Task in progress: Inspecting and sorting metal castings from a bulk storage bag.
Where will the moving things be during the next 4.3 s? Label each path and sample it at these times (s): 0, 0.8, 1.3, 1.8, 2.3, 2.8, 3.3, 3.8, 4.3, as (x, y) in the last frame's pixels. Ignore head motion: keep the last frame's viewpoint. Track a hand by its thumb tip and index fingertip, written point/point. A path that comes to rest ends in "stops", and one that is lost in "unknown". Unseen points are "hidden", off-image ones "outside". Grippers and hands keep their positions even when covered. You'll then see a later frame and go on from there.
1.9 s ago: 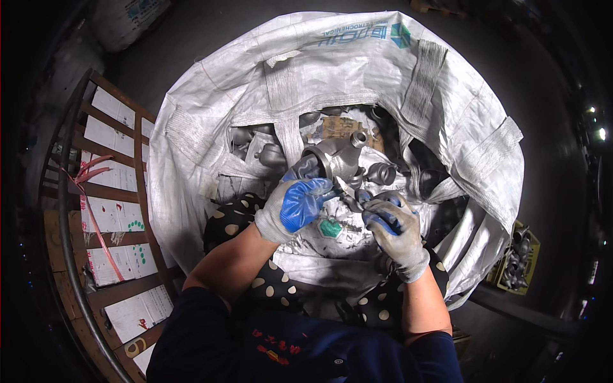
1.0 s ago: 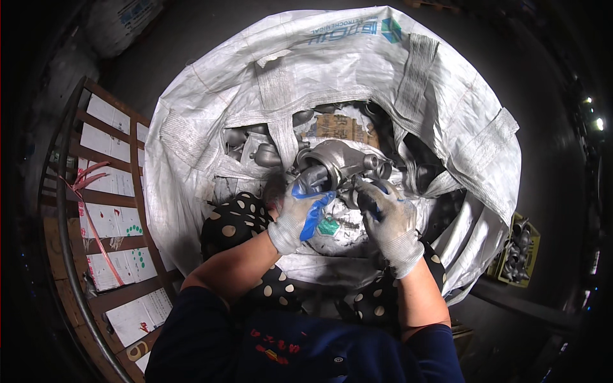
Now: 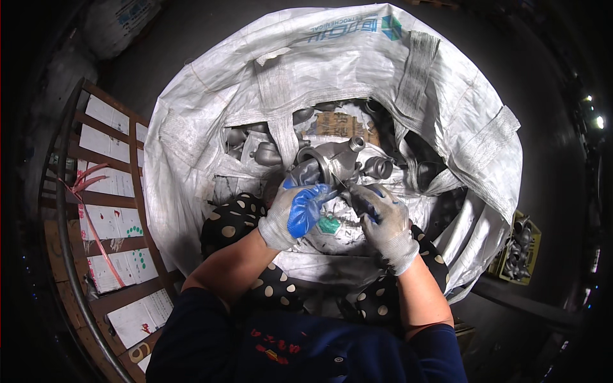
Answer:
grey metal casting: (332, 163) (337, 165) (340, 177) (354, 185) (362, 202) (366, 200) (376, 187) (361, 194) (355, 183)
flat metal scraper tool: (347, 189) (356, 185) (390, 167) (407, 176) (405, 183) (414, 172) (436, 167) (418, 175) (426, 158)
left hand: (322, 189)/(328, 163) (328, 191)/(335, 165) (311, 176)/(318, 163) (327, 185)/(339, 167) (345, 223)/(360, 178) (345, 214)/(367, 184) (336, 211)/(350, 198) (341, 202)/(356, 185) (335, 194)/(346, 185)
right hand: (363, 212)/(355, 184) (370, 208)/(362, 182) (388, 196)/(383, 174) (376, 191)/(382, 163) (379, 201)/(381, 178) (381, 189)/(385, 171) (402, 181)/(404, 165) (384, 194)/(390, 177) (405, 178)/(410, 150)

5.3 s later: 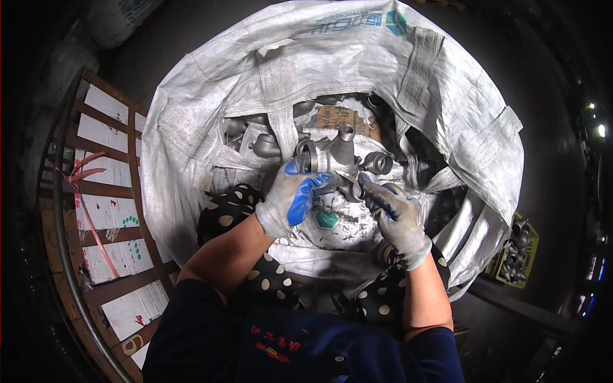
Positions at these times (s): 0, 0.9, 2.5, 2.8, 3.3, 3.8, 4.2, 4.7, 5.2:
grey metal casting: (332, 163) (340, 169) (362, 181) (358, 186) (350, 182) (350, 173) (339, 156) (333, 156) (333, 157)
flat metal scraper tool: (355, 184) (382, 164) (398, 166) (407, 159) (405, 161) (389, 159) (353, 183) (348, 188) (347, 189)
left hand: (322, 178)/(327, 161) (329, 185)/(335, 172) (336, 197)/(348, 189) (333, 189)/(349, 195) (339, 200)/(354, 194) (330, 179)/(339, 169) (322, 182)/(329, 167) (318, 184)/(329, 167) (325, 190)/(334, 174)
right hand: (376, 208)/(367, 185) (353, 181)/(376, 145) (379, 191)/(380, 160) (389, 178)/(378, 152) (382, 182)/(376, 152) (394, 185)/(399, 152) (366, 216)/(364, 192) (363, 220)/(360, 195) (365, 218)/(360, 198)

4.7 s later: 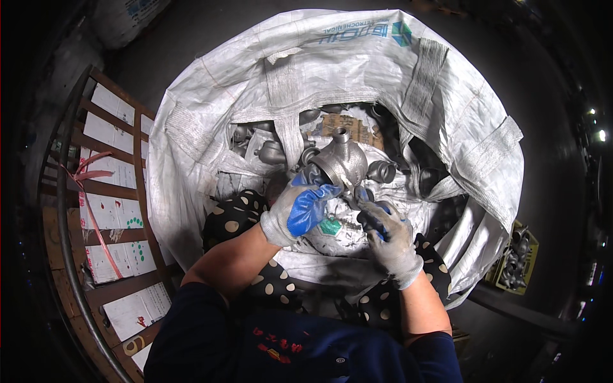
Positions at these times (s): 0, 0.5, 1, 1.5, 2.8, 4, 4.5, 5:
grey metal casting: (340, 165) (339, 166) (340, 165) (338, 166) (336, 167) (343, 174) stops
left hand: (325, 191)/(336, 175) (332, 198)/(341, 182) (330, 194)/(337, 170) (326, 193)/(332, 174) (321, 194)/(332, 172) (326, 192)/(337, 176) (337, 205)/(350, 192) (326, 193)/(338, 177)
right hand: (367, 227)/(365, 203) (370, 225)/(365, 205) (370, 223)/(365, 202) (375, 225)/(368, 209) (366, 220)/(364, 202) (374, 222)/(369, 200) (355, 212)/(357, 178) (357, 226)/(354, 193)

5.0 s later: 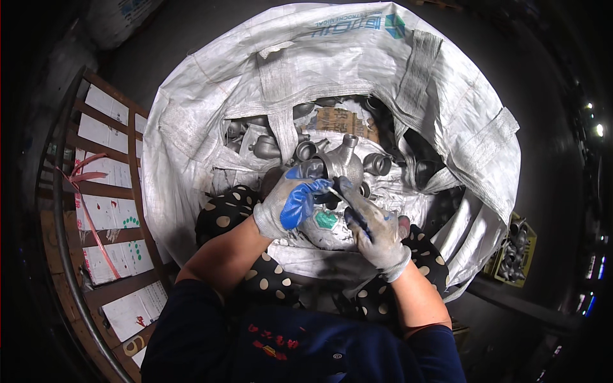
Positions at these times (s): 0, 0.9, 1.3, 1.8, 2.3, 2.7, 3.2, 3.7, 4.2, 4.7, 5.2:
grey metal casting: (340, 168) (342, 175) (353, 187) (351, 189) (356, 184) (363, 176) (368, 172) (369, 173) (370, 178) (354, 185) (348, 171)
flat metal scraper tool: (341, 197) (367, 171) (422, 157) (387, 176) (397, 173) (408, 170) (419, 172) (428, 169) (435, 166) (403, 165) (412, 160)
left hand: (320, 186)/(332, 170) (327, 189)/(340, 174) (314, 171)/(340, 172) (344, 191)/(353, 176) (354, 183)/(362, 172) (354, 175)/(367, 161) (365, 170)/(365, 149) (365, 174)/(367, 148) (340, 163)/(344, 147) (351, 187)/(357, 175) (331, 151)/(345, 151)
right hand: (352, 219)/(348, 185) (360, 194)/(362, 167) (400, 176)/(408, 150) (362, 190)/(369, 173) (368, 186)/(376, 173) (376, 184)/(386, 169) (384, 188)/(387, 175) (395, 182)/(391, 174) (403, 180)/(397, 174) (376, 187)/(376, 177) (396, 173)/(387, 167)

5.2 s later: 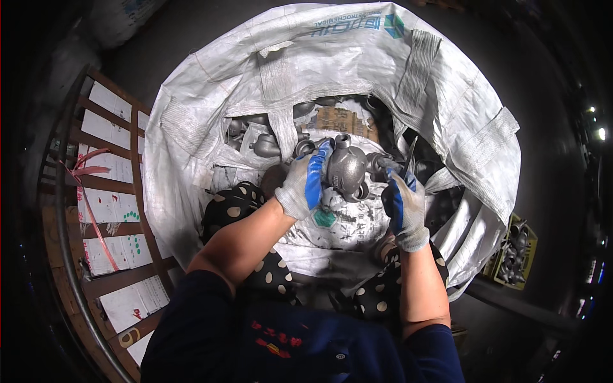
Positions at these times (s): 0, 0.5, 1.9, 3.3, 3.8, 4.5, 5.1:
grey metal casting: hidden hidden hidden (366, 164) (359, 167) (341, 161) (335, 161)
flat metal scraper tool: (409, 158) (400, 164) (400, 147) (397, 154) (394, 152) (366, 182) (359, 196)
left hand: (329, 149)/(343, 148) (331, 176)/(347, 160) (103, 125)/(107, 111) (344, 181)/(356, 166) (344, 176)/(355, 169) (320, 165)/(332, 159) (319, 184)/(329, 172)
right hand: (393, 171)/(385, 165) (386, 172)/(375, 163) (397, 167)/(391, 150) (396, 175)/(386, 165) (383, 172)/(380, 160) (378, 209)/(373, 185) (381, 221)/(372, 201)

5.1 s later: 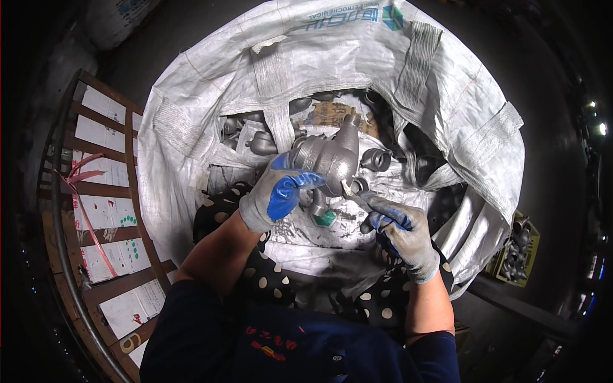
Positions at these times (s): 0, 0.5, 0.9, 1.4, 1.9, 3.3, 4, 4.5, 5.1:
grey metal casting: (331, 163) (331, 170) (329, 175) (327, 177) (326, 176) (324, 168) (323, 164) stops
flat metal scraper tool: (358, 198) (359, 192) (356, 196) (354, 197) (357, 197) (356, 197) (351, 199) (355, 191) (351, 187)
left hand: (315, 187)/(326, 174) (313, 199)/(320, 189) (316, 203)/(320, 188) (311, 184)/(323, 182) (314, 188)/(326, 180) (313, 191)/(322, 170) (312, 196)/(322, 184) (311, 187)/(320, 172) (305, 174)/(319, 167)
right hand: (381, 224)/(372, 203) (376, 211)/(367, 196) (382, 224)/(372, 202) (383, 223)/(373, 204) (381, 225)/(370, 201) (376, 219)/(372, 205) (370, 222)/(363, 205) (370, 218)/(367, 196) (373, 224)/(367, 196)

